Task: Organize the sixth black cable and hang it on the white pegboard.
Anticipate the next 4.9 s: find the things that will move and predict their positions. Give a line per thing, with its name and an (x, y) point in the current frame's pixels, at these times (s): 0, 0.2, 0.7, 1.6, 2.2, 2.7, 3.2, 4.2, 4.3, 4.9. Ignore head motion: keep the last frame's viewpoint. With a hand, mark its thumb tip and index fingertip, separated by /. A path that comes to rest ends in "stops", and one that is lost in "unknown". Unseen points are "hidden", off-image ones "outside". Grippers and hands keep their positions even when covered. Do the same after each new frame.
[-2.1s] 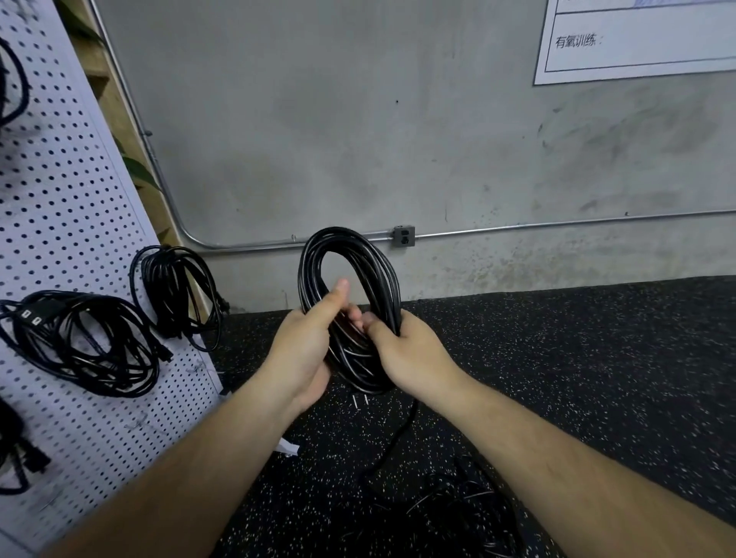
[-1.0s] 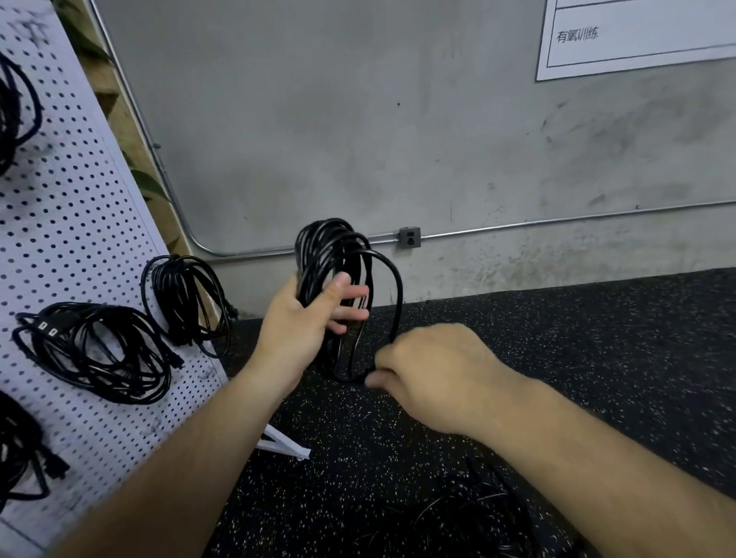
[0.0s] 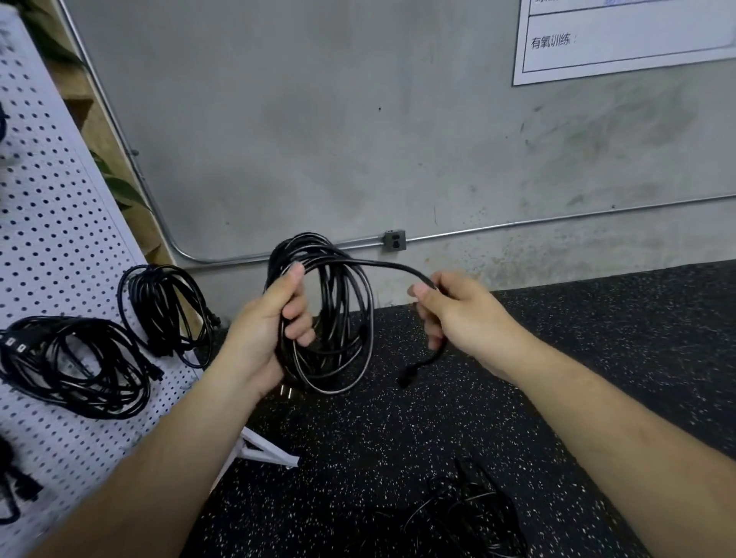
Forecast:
black power cable: (323, 313) (332, 322) (301, 303) (305, 302) (346, 314) (349, 352) (366, 411) (337, 441) (314, 463) outside
left hand: (304, 269)/(297, 295) (324, 281)/(305, 307) (266, 254)/(268, 278) (295, 267)/(296, 283) (339, 280)/(361, 295) (348, 292)/(362, 312) (398, 359)/(382, 357) (306, 425)/(298, 419) (284, 435)/(274, 440) (157, 532)/(167, 518)
right hand: (416, 287)/(409, 300) (405, 284)/(382, 294) (379, 356)/(382, 365) (356, 346)/(373, 358) (335, 325)/(345, 366) (340, 367)/(341, 251) (381, 354)/(387, 354) (315, 405)/(318, 404) (298, 421)/(297, 420) (150, 536)/(177, 526)

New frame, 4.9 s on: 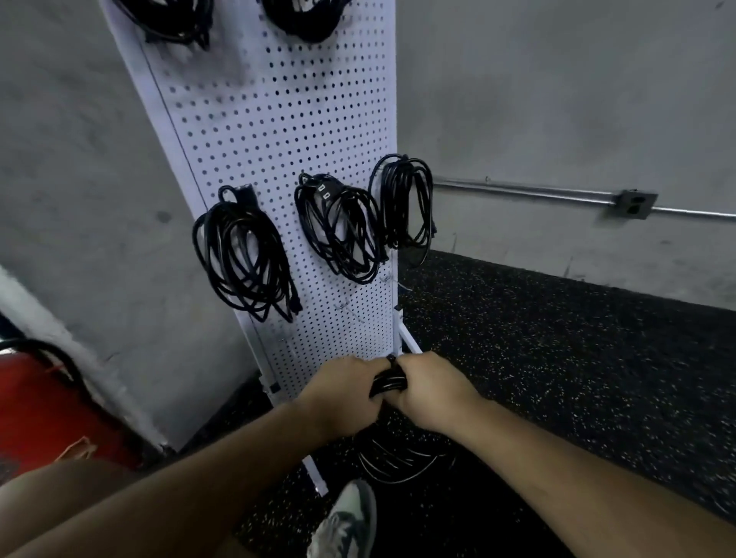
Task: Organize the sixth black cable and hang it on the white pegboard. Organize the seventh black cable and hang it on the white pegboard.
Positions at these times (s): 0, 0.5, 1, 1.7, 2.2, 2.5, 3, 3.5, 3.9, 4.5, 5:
black power cable: (397, 426) (335, 393) (316, 373) (318, 375) (316, 371) (315, 370) (315, 367) (305, 364) (308, 362) (304, 369) (304, 369)
left hand: (382, 384)/(388, 378) (297, 381)/(293, 350) (276, 365)/(273, 344) (280, 381)/(269, 349) (287, 373)/(269, 335) (288, 369)/(274, 333) (290, 358)/(277, 324) (282, 376)/(277, 342) (290, 379)/(282, 348) (412, 436)/(404, 411) outside/(554, 529)
right hand: (379, 384)/(396, 388) (312, 372)/(316, 368) (304, 353)/(298, 347) (308, 364)/(302, 344) (303, 373)/(307, 329) (312, 360)/(303, 333) (311, 350)/(308, 325) (303, 362)/(308, 333) (303, 367)/(307, 339) (423, 440)/(424, 407) outside/(565, 551)

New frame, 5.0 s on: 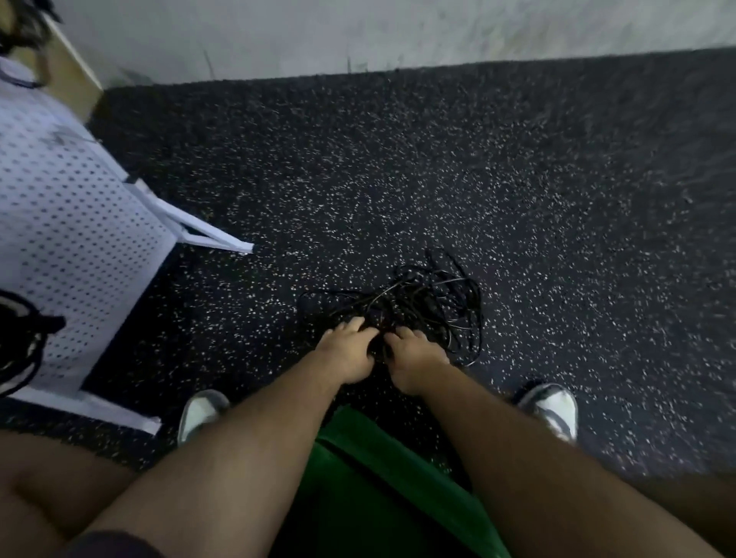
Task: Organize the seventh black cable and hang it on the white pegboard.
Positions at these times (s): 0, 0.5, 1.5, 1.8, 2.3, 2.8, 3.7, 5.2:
black power cable: (423, 308) (434, 294) (485, 178) (437, 181) (429, 153) (431, 164) (460, 106) (427, 121)
left hand: (371, 353)/(375, 325) (393, 332)/(392, 279) (459, 5)/outside outside outside outside outside outside
right hand: (387, 361)/(385, 337) (421, 316)/(414, 305) outside outside (437, 7)/(438, 13) (408, 21)/(438, 15) outside outside/(400, 31)

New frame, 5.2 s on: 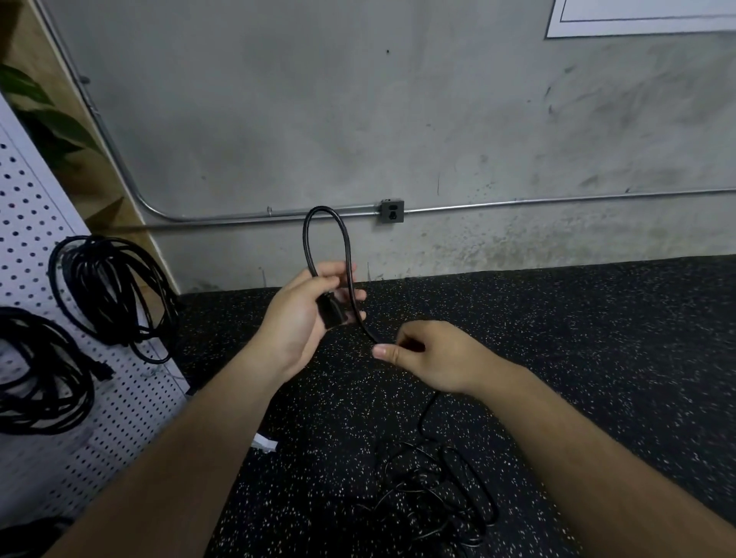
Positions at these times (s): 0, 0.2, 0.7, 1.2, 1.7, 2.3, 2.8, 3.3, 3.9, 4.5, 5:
black power cable: (420, 443) (420, 443) (422, 442) (427, 443) (435, 441) (417, 420) (407, 408) (404, 410) (345, 347) (345, 331) (390, 338)
left hand: (334, 278)/(350, 267) (322, 280)/(315, 269) (359, 279)/(351, 274) (346, 290)/(349, 261) (329, 282)/(345, 262) (364, 320)/(383, 282) (421, 343)/(414, 320) (398, 324)/(402, 349) (318, 250)/(330, 269) (280, 263)/(293, 286) (372, 312)/(393, 321)
right hand: (374, 348)/(402, 362) (380, 325)/(388, 349) (371, 359)/(369, 362) (361, 352)/(363, 351) (411, 331)/(438, 351) (404, 264)/(394, 267) (396, 254)/(386, 253) (417, 253)/(403, 258) (319, 395)/(313, 402) (443, 313)/(430, 308) (391, 275)/(403, 272)

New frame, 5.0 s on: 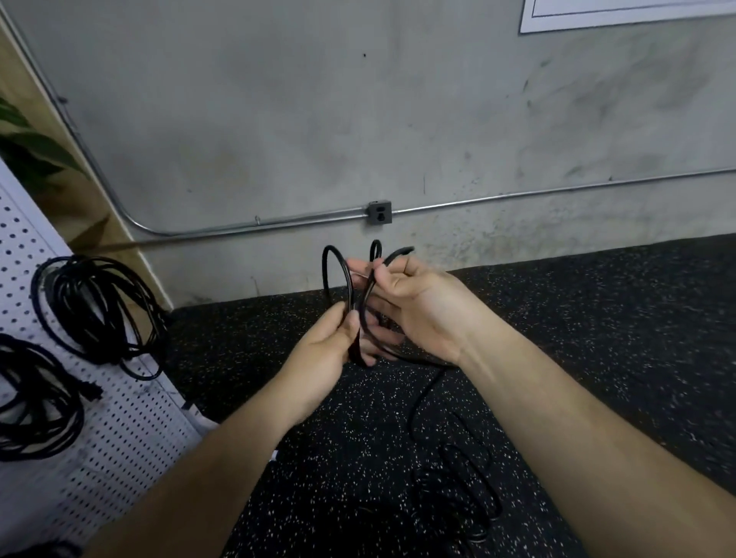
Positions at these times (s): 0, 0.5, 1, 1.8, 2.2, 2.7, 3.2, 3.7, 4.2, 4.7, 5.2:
black power cable: (374, 339) (360, 346) (348, 362) (367, 342) (317, 312) (332, 339) (353, 321) (374, 335) (374, 358) (372, 345) (371, 341)
left hand: (355, 315)/(377, 322) (340, 297)/(347, 329) (335, 315)/(311, 345) (338, 305)/(338, 330) (283, 275)/(283, 295) (296, 324)/(291, 349) (353, 310)/(365, 312) (339, 292)/(348, 330) (351, 304)/(335, 347) (342, 304)/(340, 329) (429, 402)/(341, 276)
right hand: (370, 277)/(382, 274) (370, 301)/(406, 303) (381, 356)/(378, 345) (376, 258)/(376, 256) (364, 442)/(333, 436) (418, 328)/(413, 334) (358, 268)/(361, 259) (371, 297)/(401, 255) (369, 326)/(366, 289) (377, 311)/(381, 304) (360, 289)/(368, 308)

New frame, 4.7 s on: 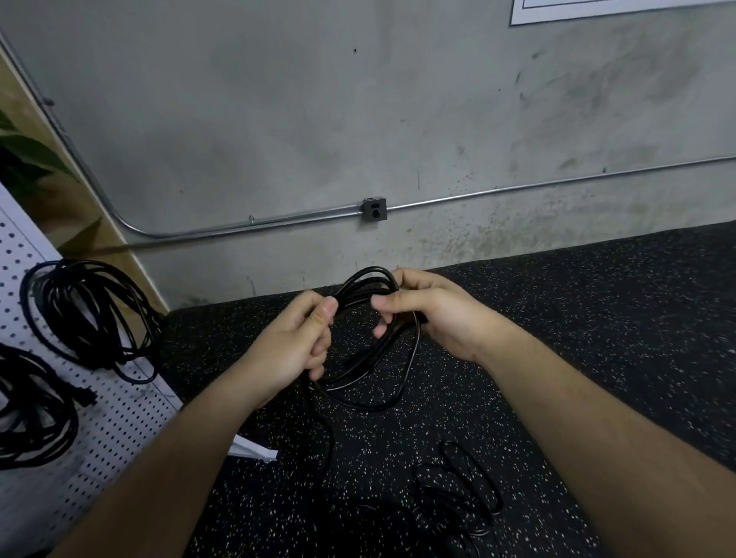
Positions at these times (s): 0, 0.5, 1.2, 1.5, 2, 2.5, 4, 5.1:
black power cable: (368, 342) (367, 338) (344, 311) (368, 314) (387, 323) (377, 328) (374, 332) (363, 325)
left hand: (336, 302)/(335, 326) (426, 398)/(335, 273) (360, 343)/(356, 317) (390, 351)/(398, 330) (393, 348)/(382, 338) (364, 308)/(380, 320) (347, 307)/(355, 322) (327, 299)/(334, 319)
right hand: (372, 307)/(376, 301) (355, 286)/(363, 305) (338, 287)/(360, 262) (330, 305)/(341, 286) (361, 264)/(368, 283) (365, 265)/(354, 278) (384, 316)/(370, 283) (384, 296)/(389, 285)

